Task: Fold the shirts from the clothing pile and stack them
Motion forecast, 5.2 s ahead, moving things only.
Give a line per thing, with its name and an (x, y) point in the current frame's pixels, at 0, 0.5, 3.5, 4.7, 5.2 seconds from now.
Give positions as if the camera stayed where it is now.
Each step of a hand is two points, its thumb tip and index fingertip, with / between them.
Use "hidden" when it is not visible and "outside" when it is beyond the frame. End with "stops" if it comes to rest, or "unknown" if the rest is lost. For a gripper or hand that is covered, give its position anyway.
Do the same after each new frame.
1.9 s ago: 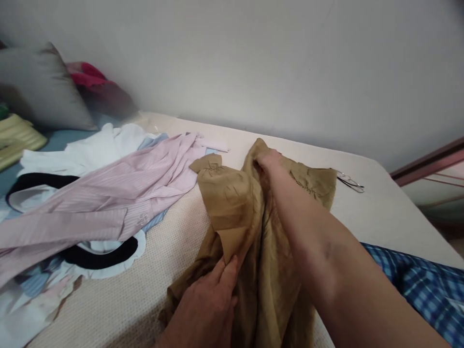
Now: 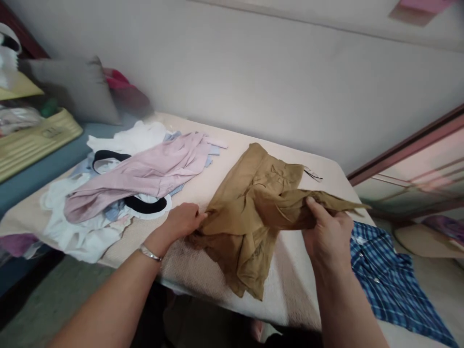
olive-brown blouse: (250, 215) (251, 214) (254, 213) (251, 206) (243, 205)
left hand: (204, 212)/(195, 218) (202, 210)/(197, 217) (243, 184)/(238, 175) (231, 224)/(233, 210) (216, 209)/(213, 211)
right hand: (306, 199)/(311, 194) (315, 203)/(325, 203) (309, 199)/(307, 199) (306, 166)/(309, 168) (253, 166)/(255, 163)

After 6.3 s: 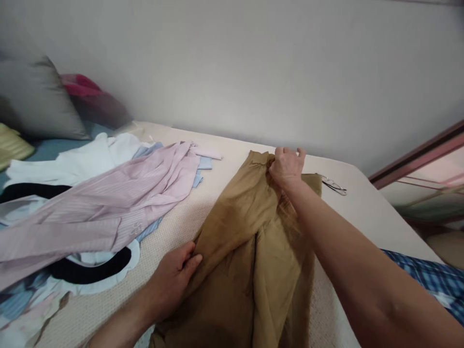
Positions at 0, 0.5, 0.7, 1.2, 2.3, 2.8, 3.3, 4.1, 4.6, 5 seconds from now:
olive-brown blouse: (246, 242) (247, 241) (248, 242) (249, 243) (252, 242) (247, 247) (246, 246) (254, 248) (258, 253) (264, 247)
left hand: (203, 252)/(197, 266) (200, 249)/(197, 262) (200, 248)/(196, 261) (199, 248)/(196, 256) (232, 241)/(233, 223) (228, 243)/(231, 216) (231, 246)/(232, 217) (229, 246)/(230, 217) (228, 245)/(231, 218) (260, 215)/(259, 203)
right hand: (277, 163)/(276, 157) (276, 178)/(283, 180) (270, 194)/(278, 196) (275, 197)/(280, 196) (241, 186)/(249, 175) (241, 187)/(249, 176) (241, 187)/(250, 177) outside outside/(208, 301) outside/(207, 293)

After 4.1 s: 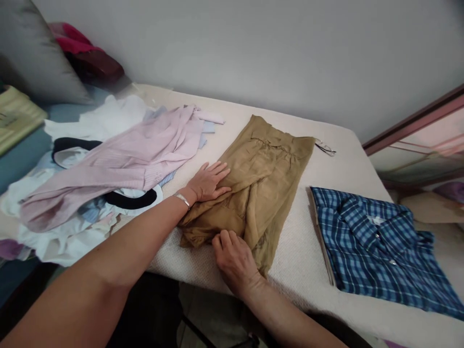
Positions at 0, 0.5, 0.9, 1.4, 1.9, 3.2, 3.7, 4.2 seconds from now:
olive-brown blouse: (248, 189) (250, 191) (255, 188) (262, 177) (255, 179) (251, 182) (255, 177) (258, 178)
left hand: (229, 189)/(230, 170) (228, 188)/(231, 170) (254, 165)/(255, 158) (269, 172)/(270, 157) (271, 171)/(272, 157) unknown
right hand: (221, 246)/(217, 245) (212, 247)/(215, 217) (216, 244)/(214, 216) (250, 194)/(248, 178) (266, 124)/(277, 125) (296, 141)/(301, 139) (300, 137)/(301, 136) (297, 172)/(291, 170)

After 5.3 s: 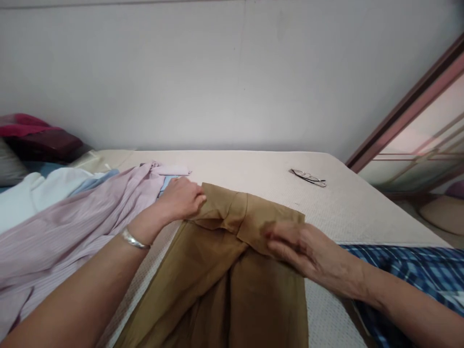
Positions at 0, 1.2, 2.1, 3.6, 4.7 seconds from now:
olive-brown blouse: (228, 266) (226, 279) outside outside outside
left hand: (208, 199)/(205, 201) (230, 215)/(234, 198) (150, 278)/(143, 276) (172, 238)/(166, 232) (196, 250)/(214, 227)
right hand: (270, 240)/(272, 245) (258, 228)/(260, 237) outside (300, 337)/(289, 299) (265, 274)/(254, 256)

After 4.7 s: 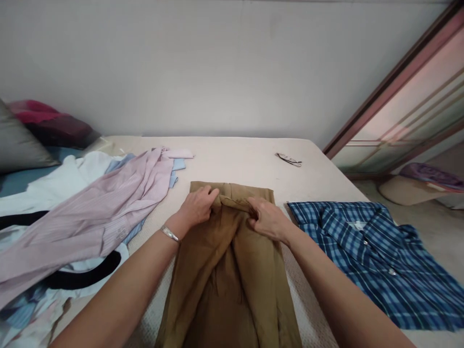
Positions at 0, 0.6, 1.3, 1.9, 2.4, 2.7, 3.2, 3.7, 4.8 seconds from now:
olive-brown blouse: (228, 256) (230, 253) (230, 252) (233, 278) (229, 282) (237, 345) (233, 253) (233, 247) (234, 253)
left hand: (207, 206)/(219, 192) (220, 205)/(227, 191) (214, 205)/(218, 204) (168, 271)/(194, 250) (148, 341)/(193, 317) outside (191, 221)/(195, 228) (197, 227)/(194, 230) (194, 251)/(192, 255)
right hand: (252, 216)/(246, 208) (251, 211)/(247, 204) (242, 204)/(237, 197) (287, 262)/(266, 238) outside/(261, 340) outside unknown

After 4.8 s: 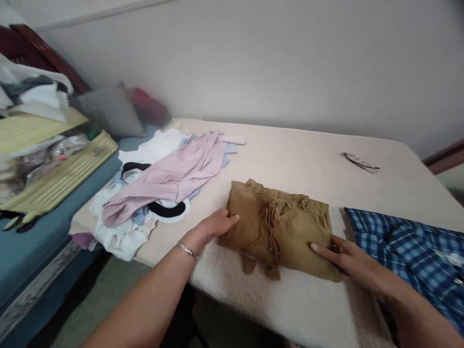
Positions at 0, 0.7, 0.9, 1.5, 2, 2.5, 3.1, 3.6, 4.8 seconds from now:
olive-brown blouse: (277, 230) (267, 238) (271, 239) (271, 240) (269, 240) (274, 241) (272, 242) (270, 242) (272, 238)
left hand: (243, 217)/(238, 221) (232, 235)/(222, 234) (232, 210)/(222, 216) (230, 197)/(228, 199) (246, 198)/(239, 201) (257, 213)/(256, 212) (234, 200)/(229, 193) (231, 201)/(230, 198) (250, 200)/(250, 195)
right hand: (310, 243)/(311, 249) (313, 279)/(324, 275) (320, 251)/(331, 260) (324, 220)/(327, 226) (309, 218)/(319, 210) (309, 227)/(308, 217) (323, 217)/(329, 221) (323, 215)/(326, 226) (313, 209)/(309, 210)

